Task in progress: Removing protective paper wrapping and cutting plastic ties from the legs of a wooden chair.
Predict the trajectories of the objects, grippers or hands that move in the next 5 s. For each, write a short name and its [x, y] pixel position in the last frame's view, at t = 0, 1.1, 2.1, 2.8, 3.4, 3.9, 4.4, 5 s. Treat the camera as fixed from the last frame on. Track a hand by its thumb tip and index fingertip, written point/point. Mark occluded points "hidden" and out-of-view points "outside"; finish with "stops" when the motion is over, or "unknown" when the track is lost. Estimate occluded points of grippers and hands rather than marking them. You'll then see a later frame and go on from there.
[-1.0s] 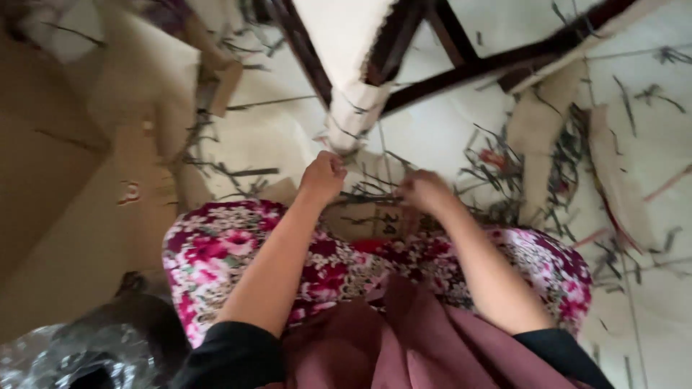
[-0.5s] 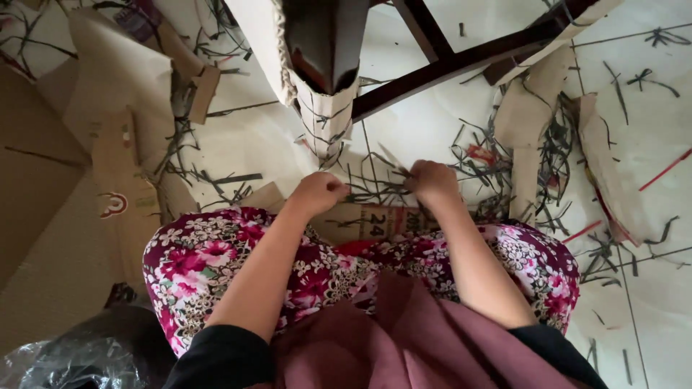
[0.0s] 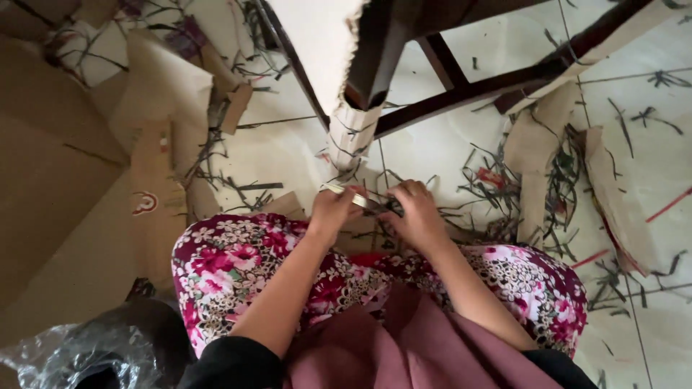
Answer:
dark wooden chair wrapped in cardboard: [432, 65] [432, 65] [432, 65] [432, 65] [409, 58] [370, 47] [433, 28] [433, 17]
black-handled scissors: [374, 203] [400, 209] [382, 206] [423, 215] [400, 186] [413, 185] stops
left hand: [351, 188]/[352, 192] [337, 178]/[327, 174] [336, 187]/[337, 186] [356, 238]/[353, 221] unknown
right hand: [379, 217]/[385, 194] [419, 230]/[425, 220] [392, 224]/[397, 223] [440, 228]/[452, 228] [406, 209]/[415, 203] [421, 142]/[421, 137] [416, 152]/[416, 147] [370, 137]/[378, 119]

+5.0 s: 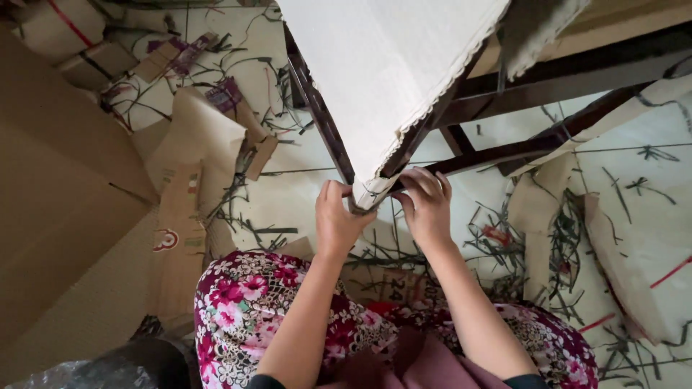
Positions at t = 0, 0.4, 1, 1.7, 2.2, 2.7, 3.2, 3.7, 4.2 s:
dark wooden chair wrapped in cardboard: [454, 97] [453, 102] [419, 135] [427, 114] stops
long folded cardboard strip: [619, 265] [619, 265] [619, 265] [619, 265] [619, 265] [619, 265] [593, 271] [562, 271] [423, 257]
left hand: [375, 215]/[351, 195] [360, 226]/[336, 205] [297, 219]/[273, 204] [371, 290]/[361, 267] [373, 290]/[366, 269] [380, 306]/[385, 295] [370, 311]/[378, 302] [403, 308]/[411, 295] [388, 255]/[377, 242]
right hand: [389, 195]/[399, 181] [371, 202]/[378, 192] [316, 209]/[321, 198] [426, 261]/[438, 254] [479, 287]/[475, 277] [596, 333]/[600, 320] [592, 305]/[613, 295] [602, 333]/[609, 301] [474, 318]/[466, 271]

